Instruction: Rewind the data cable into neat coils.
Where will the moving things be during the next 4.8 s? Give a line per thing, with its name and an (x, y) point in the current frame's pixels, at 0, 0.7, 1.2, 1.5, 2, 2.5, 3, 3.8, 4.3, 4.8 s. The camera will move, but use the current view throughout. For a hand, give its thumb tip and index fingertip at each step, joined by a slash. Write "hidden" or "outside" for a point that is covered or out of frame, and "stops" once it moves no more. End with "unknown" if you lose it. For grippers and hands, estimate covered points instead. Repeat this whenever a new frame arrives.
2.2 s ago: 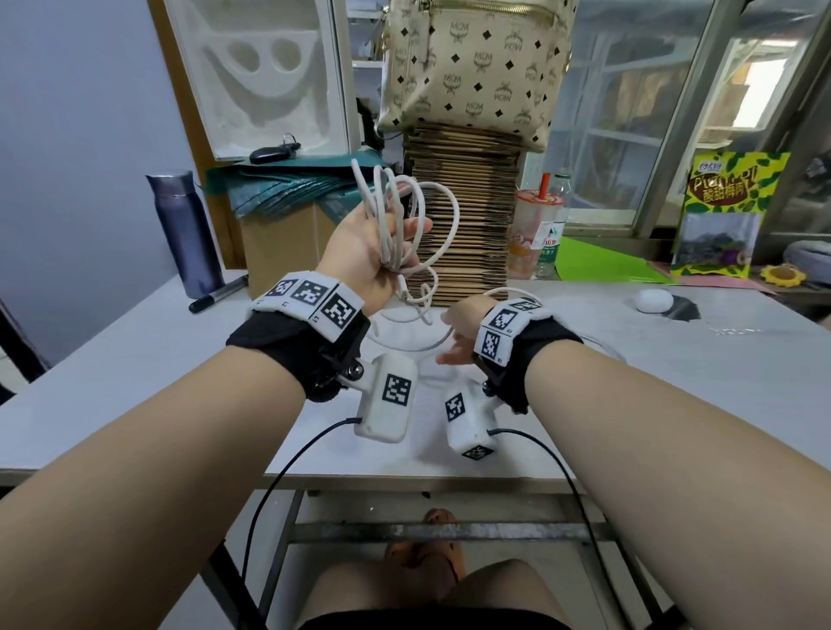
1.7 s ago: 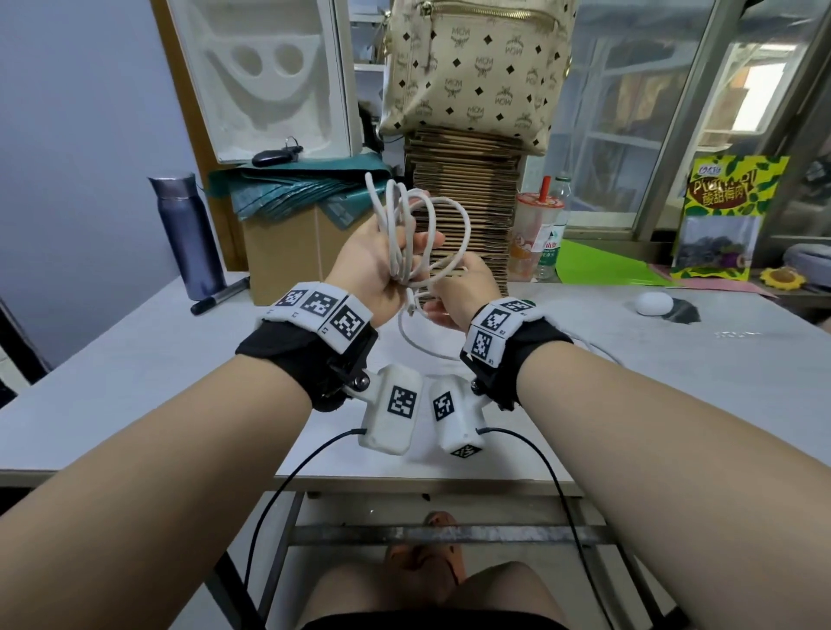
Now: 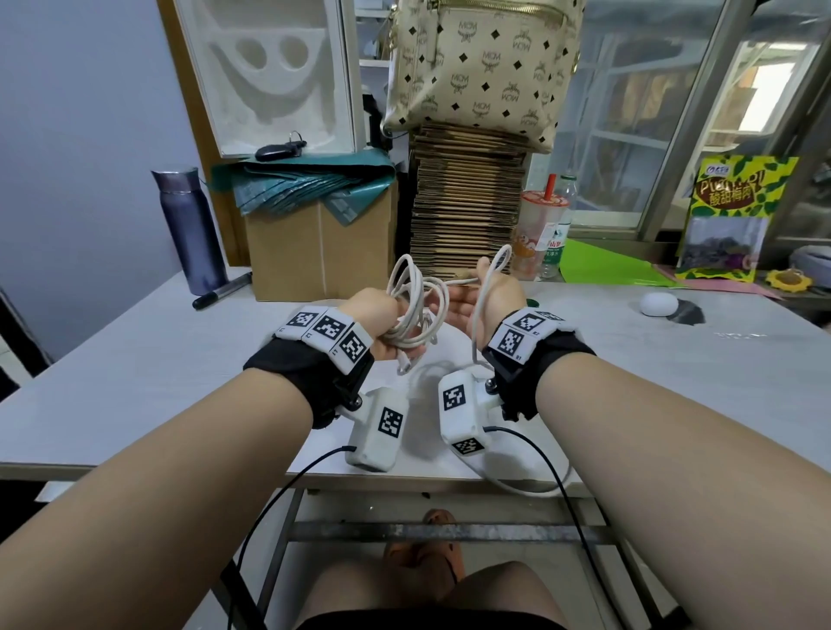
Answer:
white data cable: (418, 305) (430, 295) (429, 283) (425, 282) (392, 257) (389, 255) (401, 258) (394, 223) (391, 230) (318, 123)
left hand: (399, 313)/(418, 320) (419, 290)/(437, 285) (424, 275)/(440, 261) (410, 273)/(419, 274) (375, 262)/(387, 255) (379, 262)/(385, 258) (382, 258)/(394, 248) (372, 198)/(389, 205) (372, 209)/(386, 216) (297, 113)/(318, 116)
right hand: (474, 268)/(454, 280) (435, 292)/(433, 302) (436, 291)/(433, 319) (438, 287)/(423, 290) (437, 278)/(444, 270) (473, 306)/(476, 292) (430, 287)/(447, 292) (474, 311)/(492, 282) (461, 287)/(444, 294) (517, 321)/(535, 349)

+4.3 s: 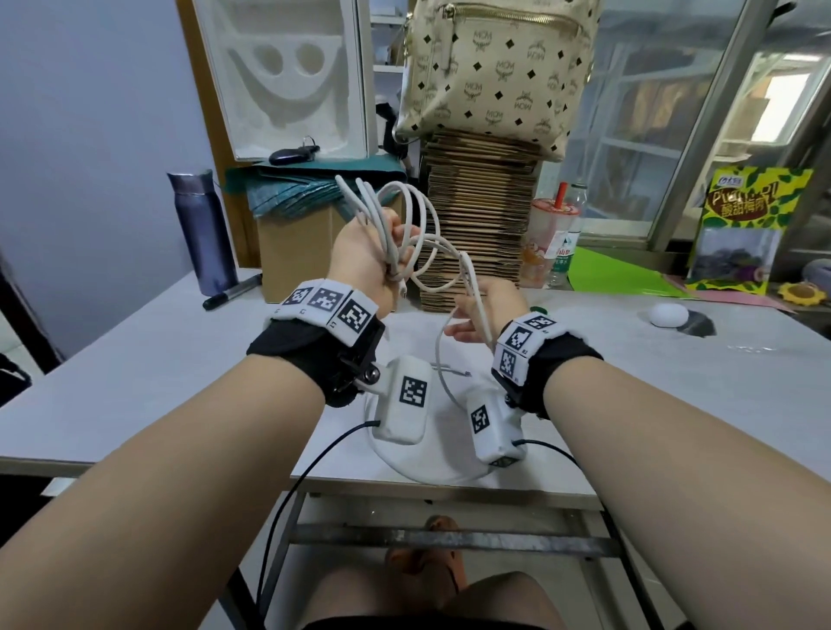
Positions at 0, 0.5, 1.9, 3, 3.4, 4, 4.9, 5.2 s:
white data cable: (403, 236) (335, 131) (366, 189) (401, 240) (408, 250) (439, 237) (416, 269) (427, 302)
left hand: (385, 215)/(399, 222) (314, 119)/(335, 123) (336, 175)/(349, 176) (372, 216)/(392, 221) (378, 223)/(400, 226) (416, 207)/(431, 212) (410, 258)/(410, 257) (405, 285)/(412, 291)
right hand: (470, 293)/(453, 300) (526, 329)/(544, 357) (466, 301)/(488, 256) (430, 338)/(437, 331) (415, 420)/(416, 418) (430, 379)/(439, 379) (476, 240)/(447, 280) (443, 241)/(419, 279)

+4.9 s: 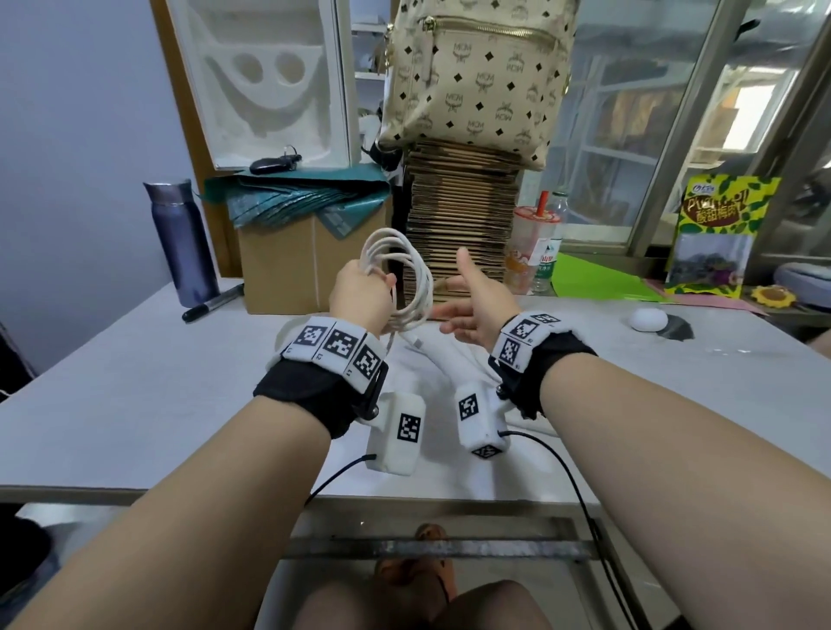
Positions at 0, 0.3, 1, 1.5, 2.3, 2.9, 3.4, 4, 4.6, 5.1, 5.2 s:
white data cable: (400, 279) (411, 312) (422, 341) (417, 287) (411, 307) (402, 306) (372, 274) (390, 266) (372, 249) (385, 267) (395, 271)
left hand: (393, 268)/(393, 267) (389, 296)/(396, 301) (401, 303)/(418, 302) (376, 274)/(407, 258) (383, 288)/(388, 280) (370, 285)/(391, 293) (333, 265)/(353, 269) (354, 236)/(375, 250) (327, 231)/(352, 234) (354, 272)/(374, 273) (368, 292)/(385, 292)
right hand: (459, 250)/(431, 290) (426, 252)/(403, 289) (415, 319)/(414, 326) (416, 292)/(420, 311) (423, 284)/(421, 300) (404, 296)/(408, 293) (444, 290)/(453, 293) (399, 334)/(383, 270) (424, 302)/(413, 323) (387, 280)/(384, 285) (406, 275)/(404, 288)

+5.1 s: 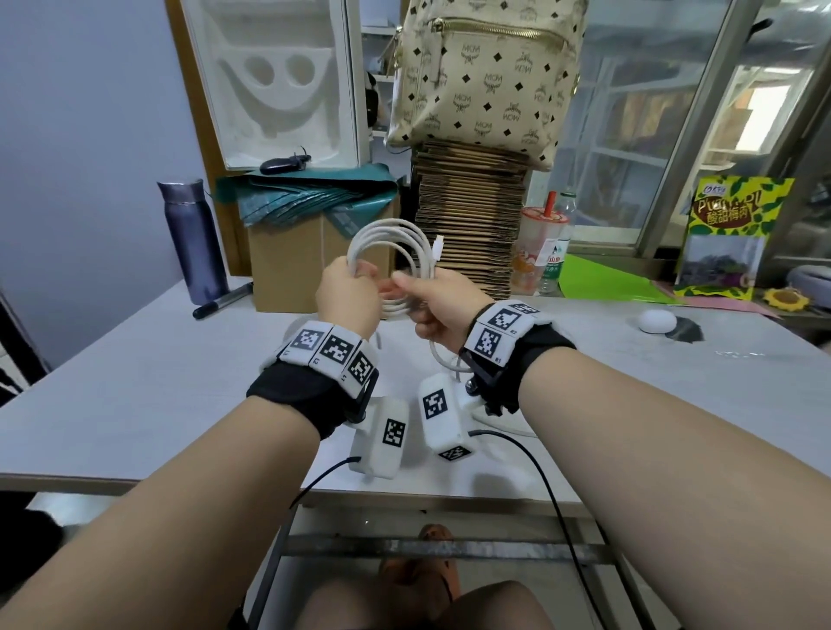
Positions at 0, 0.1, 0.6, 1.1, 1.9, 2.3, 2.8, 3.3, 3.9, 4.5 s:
white data cable: (392, 265) (401, 269) (413, 357) (413, 306) (421, 305) (421, 303) (414, 308) (411, 273) (420, 300) (428, 310)
left hand: (361, 270)/(381, 271) (374, 290)/(392, 290) (396, 318)/(423, 297) (381, 283)/(396, 290) (395, 269)/(383, 282) (401, 281)/(399, 293) (392, 276)/(384, 281) (373, 271)/(388, 279) (404, 311)/(397, 290) (401, 285)/(407, 287)
right hand: (393, 278)/(391, 283) (412, 273)/(410, 286) (413, 330)/(413, 332) (419, 305)/(420, 308) (424, 304)/(429, 306) (427, 279)/(417, 286) (418, 278)/(411, 292) (411, 278)/(435, 301) (427, 293)/(421, 295) (423, 303)/(436, 289)

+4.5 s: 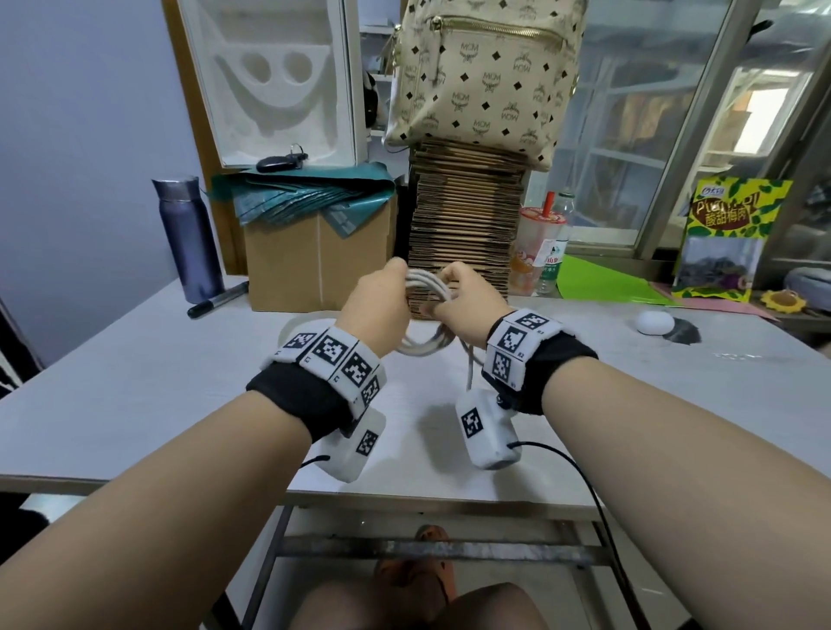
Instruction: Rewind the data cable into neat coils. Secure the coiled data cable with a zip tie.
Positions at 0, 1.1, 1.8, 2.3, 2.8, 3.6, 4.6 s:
white data cable: (425, 310) (298, 224) (375, 253) (396, 271) (429, 314) (404, 286) (403, 310)
left hand: (397, 285)/(403, 286) (268, 243)/(275, 222) (341, 259)/(354, 252) (364, 271)/(373, 270) (423, 320)/(412, 311) (380, 290)/(395, 295) (374, 274)/(384, 282)
right hand: (420, 303)/(433, 289) (515, 332)/(527, 327) (389, 275)/(392, 289) (412, 282)/(413, 284) (416, 246)/(438, 299) (417, 279)/(419, 294) (432, 288)/(432, 296)

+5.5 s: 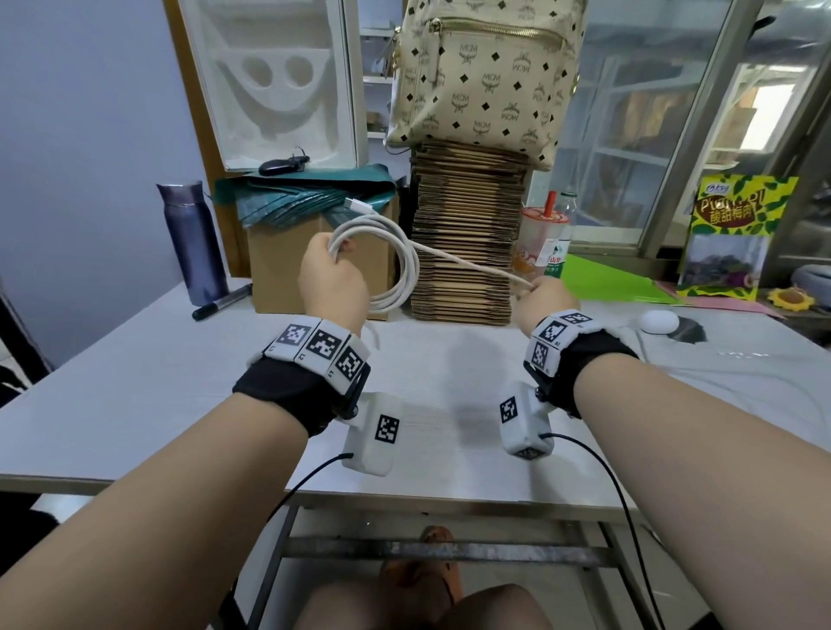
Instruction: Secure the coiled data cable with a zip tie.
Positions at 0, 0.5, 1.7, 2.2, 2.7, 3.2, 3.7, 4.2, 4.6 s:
white data cable: (377, 262) (396, 281) (426, 323) (419, 305) (425, 319) (425, 329) (423, 287) (431, 349) (436, 293)
left hand: (327, 264)/(350, 246) (358, 276)/(378, 266) (398, 298)/(387, 219) (388, 295)/(404, 299) (398, 297)/(405, 302) (398, 293)/(409, 268) (388, 291)/(406, 287) (417, 292)/(447, 250) (403, 267)/(415, 269)
right hand: (525, 293)/(519, 298) (382, 233)/(403, 242) (433, 232)/(437, 300) (422, 300)/(430, 306) (424, 313)/(416, 311) (433, 305)/(430, 313) (427, 293)/(435, 300) (445, 300)/(435, 277) (446, 291)/(440, 301)

